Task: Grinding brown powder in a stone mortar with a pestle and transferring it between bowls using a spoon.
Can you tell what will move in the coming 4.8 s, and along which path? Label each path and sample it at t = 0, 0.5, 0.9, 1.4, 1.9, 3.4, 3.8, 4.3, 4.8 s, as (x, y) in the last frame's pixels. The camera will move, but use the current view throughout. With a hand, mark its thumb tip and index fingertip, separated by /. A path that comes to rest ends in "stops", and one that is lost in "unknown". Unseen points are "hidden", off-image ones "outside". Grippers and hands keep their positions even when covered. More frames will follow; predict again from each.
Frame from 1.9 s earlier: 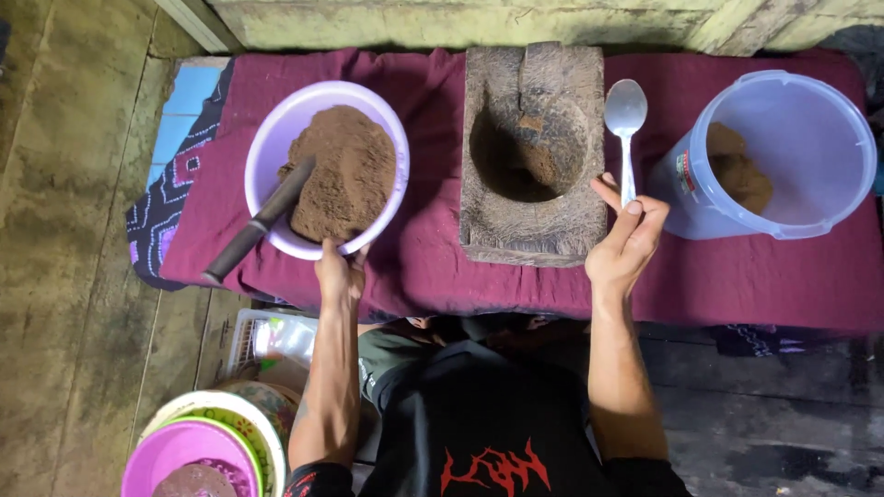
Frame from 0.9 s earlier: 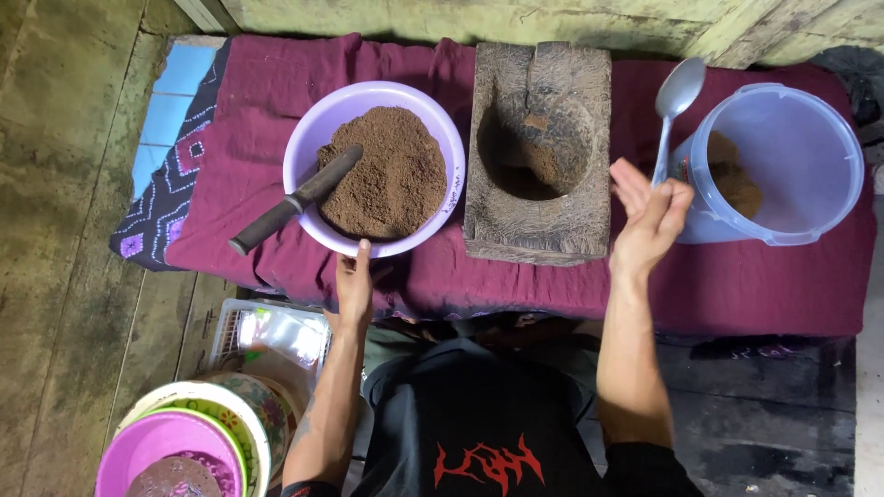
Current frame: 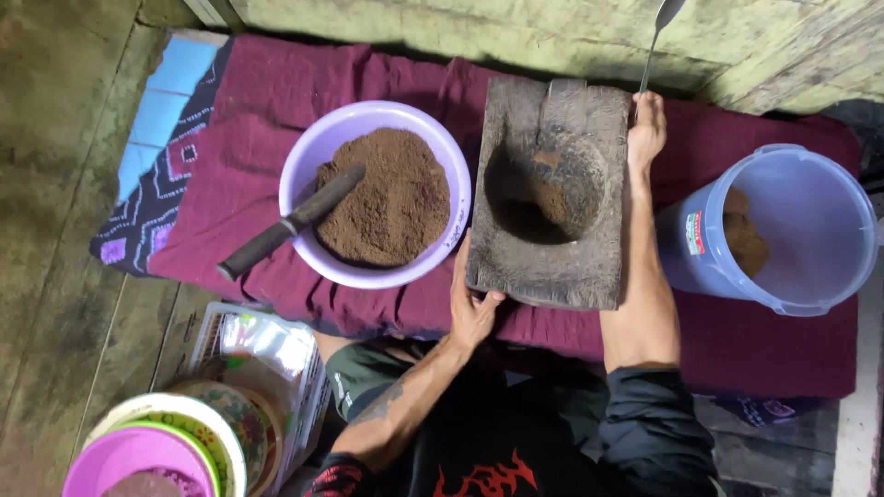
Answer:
metal spoon: (656, 34) (654, 26) (639, 26) (620, 25) (612, 31) hidden (548, 168) (521, 153) (515, 167)
left hand: (505, 296)/(471, 236) (512, 294)/(505, 272) (513, 297)/(509, 270) (498, 290)/(497, 265) (504, 338)/(480, 328) (534, 300)/(517, 238) (529, 299)/(515, 247) stops
right hand: (651, 96)/(634, 96) (661, 50)/(653, 57) (650, 46)/(643, 48) (626, 43)/(621, 45) (619, 44)/(612, 47) (562, 157)/(583, 148) (550, 133)/(545, 134) (508, 122)/(508, 130) (491, 130)/(500, 139)

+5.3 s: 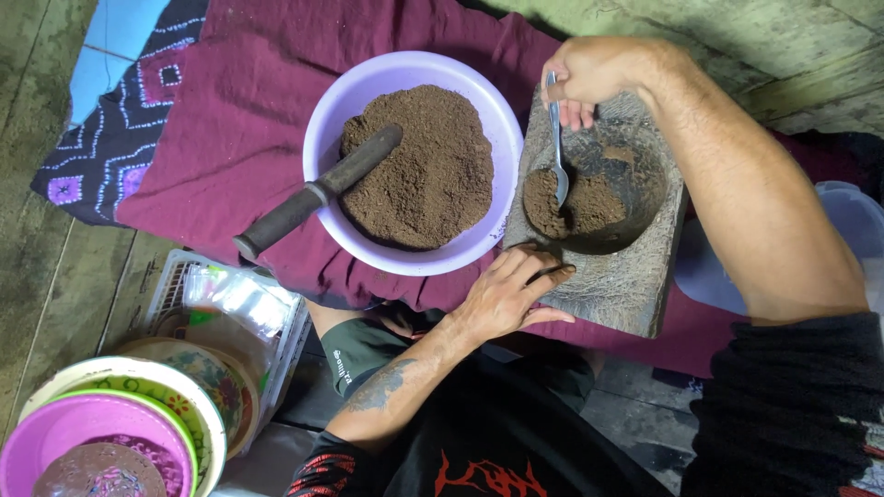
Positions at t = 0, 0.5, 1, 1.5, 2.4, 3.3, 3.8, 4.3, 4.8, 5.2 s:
rectangular stone mortar: (598, 197) (596, 197) (598, 197) (594, 198) (601, 200) (611, 194) (610, 185) (646, 204) (645, 199) (635, 193)
metal spoon: (557, 149) (548, 127) (579, 187) (548, 138) (566, 176) hidden hidden (581, 220) (615, 175) (598, 166)
left hand: (573, 319)/(569, 267) (570, 319)/(567, 266) (571, 321)/(568, 267) (570, 317)/(567, 266) (570, 322)/(562, 270) (552, 272)/(550, 255) (543, 235)/(539, 234) (558, 213)/(558, 211) (604, 157)/(613, 153) (596, 143)/(595, 141)
right hand: (554, 93)/(558, 108) (547, 61)/(550, 77) (564, 137)/(561, 147) (549, 79)/(552, 95) (551, 126)/(554, 136) (573, 184)/(576, 191) (557, 229)/(551, 221) (615, 314)/(617, 308) stops

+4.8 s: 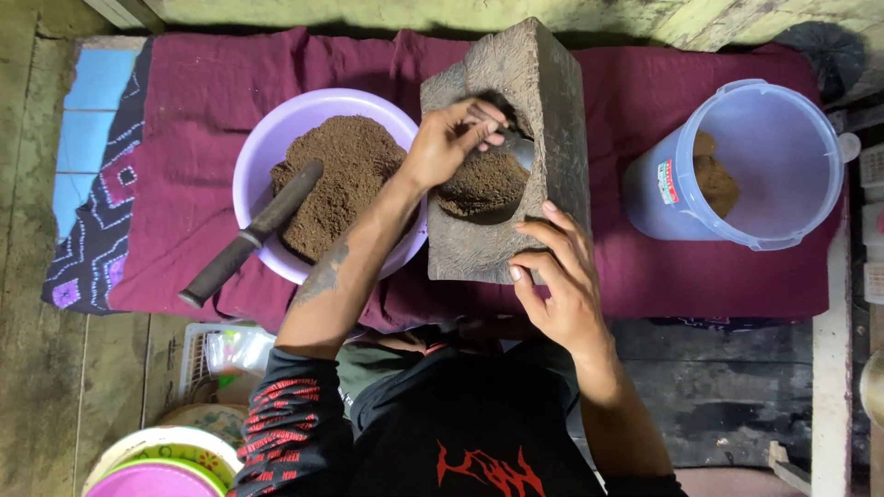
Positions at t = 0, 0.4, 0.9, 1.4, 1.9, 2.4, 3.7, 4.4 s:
metal spoon: (507, 139) (496, 136) (395, 132) (496, 141) (437, 158) (468, 123) (493, 143) (377, 142)
left hand: (490, 125)/(498, 120) (486, 114)/(486, 113) (381, 100)/(383, 102) (479, 117)/(481, 114) (412, 100)/(412, 100) (438, 86)/(438, 85) (472, 107)/(471, 106) (334, 91)/(337, 83)

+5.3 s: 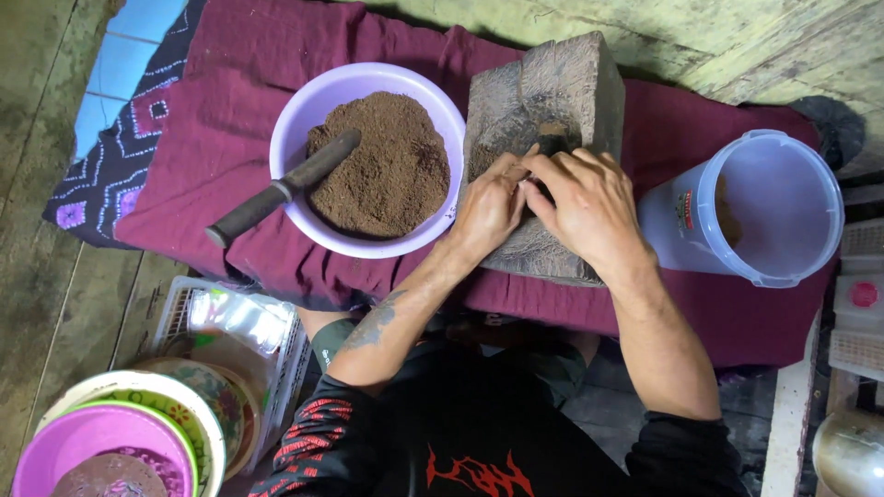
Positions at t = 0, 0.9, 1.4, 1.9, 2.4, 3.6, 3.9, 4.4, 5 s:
rectangular stone mortar: (543, 155) (535, 163) (530, 161) (532, 163) (533, 165) (536, 172) (539, 173) (535, 174) (546, 175)
metal spoon: hidden hidden hidden hidden (524, 160) (517, 146) (537, 177) (449, 120) (517, 169)
left hand: (525, 186)/(535, 174) (525, 280)/(523, 239) (522, 276)/(520, 244) (521, 282)/(515, 243) (520, 283)/(515, 243) (517, 286)/(514, 248) stops
right hand: (531, 180)/(534, 174) (540, 190)/(543, 193) (515, 198)/(525, 197) (490, 135)/(499, 137) (489, 119)/(492, 123) (491, 92)/(495, 99) (493, 129)/(496, 129) (440, 61)/(465, 78) (466, 112)/(471, 115)

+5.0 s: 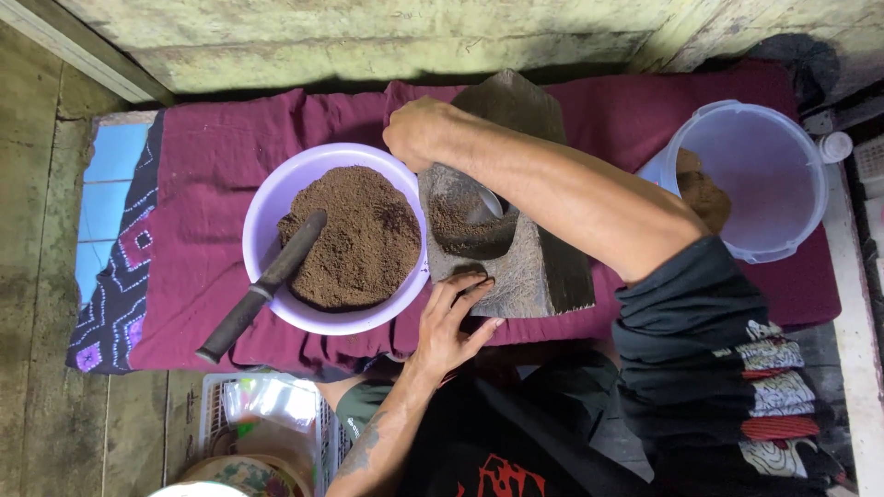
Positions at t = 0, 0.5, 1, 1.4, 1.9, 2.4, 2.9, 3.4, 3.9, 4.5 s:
rectangular stone mortar: (504, 203) (494, 201) (505, 201) (508, 198) (505, 198) (512, 204) (510, 213) (526, 217) (523, 203) (507, 195)
metal spoon: (483, 197) (390, 185) (450, 184) (374, 174) (375, 200) (377, 228) (492, 208) (485, 244) (490, 240) (554, 220)
left hand: (501, 320)/(489, 285) (503, 318)/(489, 283) (504, 319)/(492, 283) (505, 315)/(494, 281) (502, 311)/(496, 284) (503, 317)/(497, 289) (505, 320)/(501, 291) (510, 327)/(509, 293) (494, 323)/(499, 300) (385, 334)/(400, 347)
right hand: (418, 159)/(425, 159) (361, 142)/(385, 143) (414, 141)/(417, 148) (336, 122)/(344, 136) (358, 212)/(360, 217) (406, 242)/(404, 242) (528, 212)/(543, 229) (640, 296)/(643, 296) (559, 305)/(591, 281) (558, 306)/(571, 288)

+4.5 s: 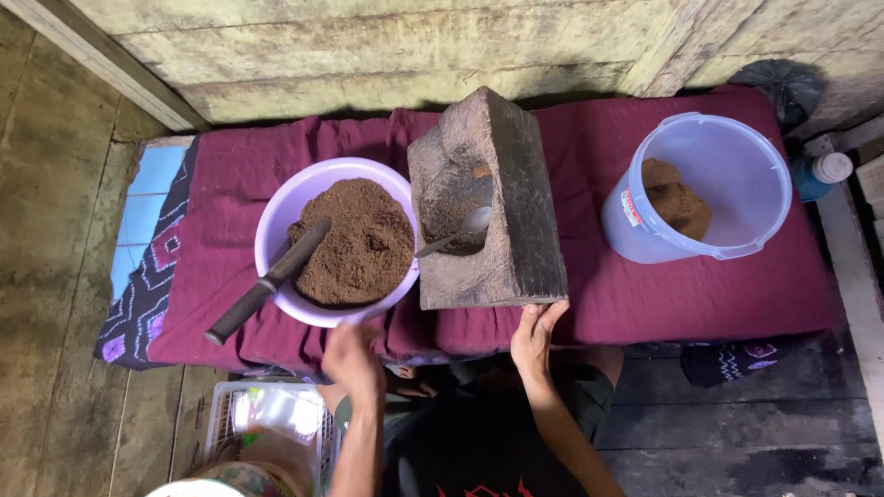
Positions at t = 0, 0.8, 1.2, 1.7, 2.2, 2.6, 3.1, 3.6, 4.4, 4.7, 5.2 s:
lilac plastic bowl of brown powder: (338, 242) (339, 246) (337, 242) (305, 240) (292, 238) stops
rectangular stone mortar: (485, 203) (525, 202) (546, 202) (550, 198) (554, 199) (556, 197) (554, 203) (556, 202) (544, 221) (507, 214) (481, 249)
left hand: (365, 322)/(377, 334) (316, 307)/(286, 296) (312, 314)/(286, 302) (282, 318)/(259, 309) (267, 302)/(238, 292) (266, 297)/(237, 293) (380, 266)/(379, 261) (473, 121)/(462, 123) (442, 127)/(438, 125) (372, 194)/(378, 177) (402, 303)/(375, 287)
right hand: (534, 306)/(549, 291) (554, 289)/(597, 267) (571, 277)/(624, 272) (598, 282)/(629, 272) (599, 275)/(633, 268) (582, 267)/(632, 265) (585, 267)/(642, 271) (590, 265)/(641, 265) (589, 298)/(641, 306) (605, 242)/(646, 215) (575, 215)/(570, 178)

